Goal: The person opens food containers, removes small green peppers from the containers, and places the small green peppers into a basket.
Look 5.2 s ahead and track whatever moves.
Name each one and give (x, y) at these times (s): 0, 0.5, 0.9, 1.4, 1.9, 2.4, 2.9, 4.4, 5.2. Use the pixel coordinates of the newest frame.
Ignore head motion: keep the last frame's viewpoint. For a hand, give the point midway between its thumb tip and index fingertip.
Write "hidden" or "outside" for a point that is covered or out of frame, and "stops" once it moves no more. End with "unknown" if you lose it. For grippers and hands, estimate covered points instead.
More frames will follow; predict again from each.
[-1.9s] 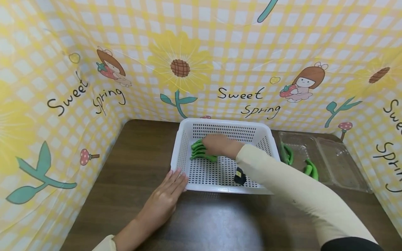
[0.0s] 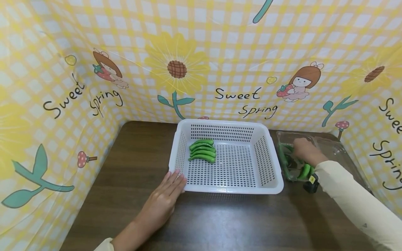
small green pepper: (290, 147) (293, 129) (277, 118) (254, 118) (235, 125) (226, 138) (223, 141) (228, 143) (228, 143)
right hand: (288, 152) (291, 129) (275, 118) (248, 118) (229, 124) (220, 137) (219, 142) (278, 145) (279, 151)

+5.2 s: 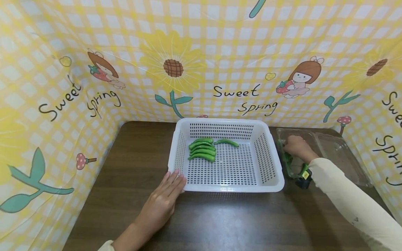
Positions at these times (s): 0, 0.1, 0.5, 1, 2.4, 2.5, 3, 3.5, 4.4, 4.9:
small green pepper: (285, 149) (285, 146) (288, 136) (278, 118) (224, 142) (223, 144) (223, 144) (228, 145) stops

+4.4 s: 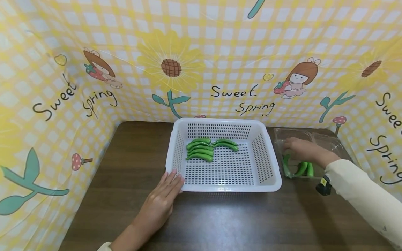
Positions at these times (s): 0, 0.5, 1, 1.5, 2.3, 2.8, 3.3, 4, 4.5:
small green pepper: (286, 165) (286, 166) (292, 144) (279, 123) (227, 140) (221, 149) (226, 148) stops
right hand: (277, 153) (274, 161) (284, 147) (271, 125) (226, 138) (219, 147) (222, 144) (278, 131) (292, 165)

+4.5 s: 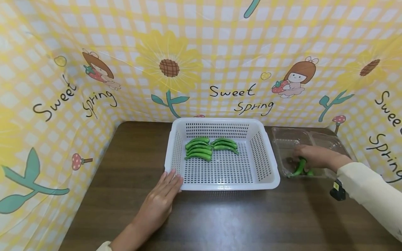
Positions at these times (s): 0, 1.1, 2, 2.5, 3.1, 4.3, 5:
small green pepper: (300, 167) (286, 138) (238, 128) (222, 145) (224, 154) (227, 155) (227, 155)
small green pepper: (310, 172) (310, 172) (310, 172) (310, 172) (310, 172) (310, 172) (292, 163)
right hand: (290, 165) (281, 142) (234, 132) (224, 148) (223, 156) (293, 156) (289, 163)

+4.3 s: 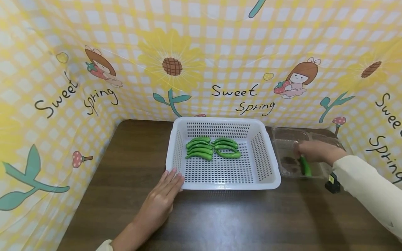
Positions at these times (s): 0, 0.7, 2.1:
small green pepper: (306, 166) (296, 165) hidden
right hand: (294, 156) (289, 163) unknown

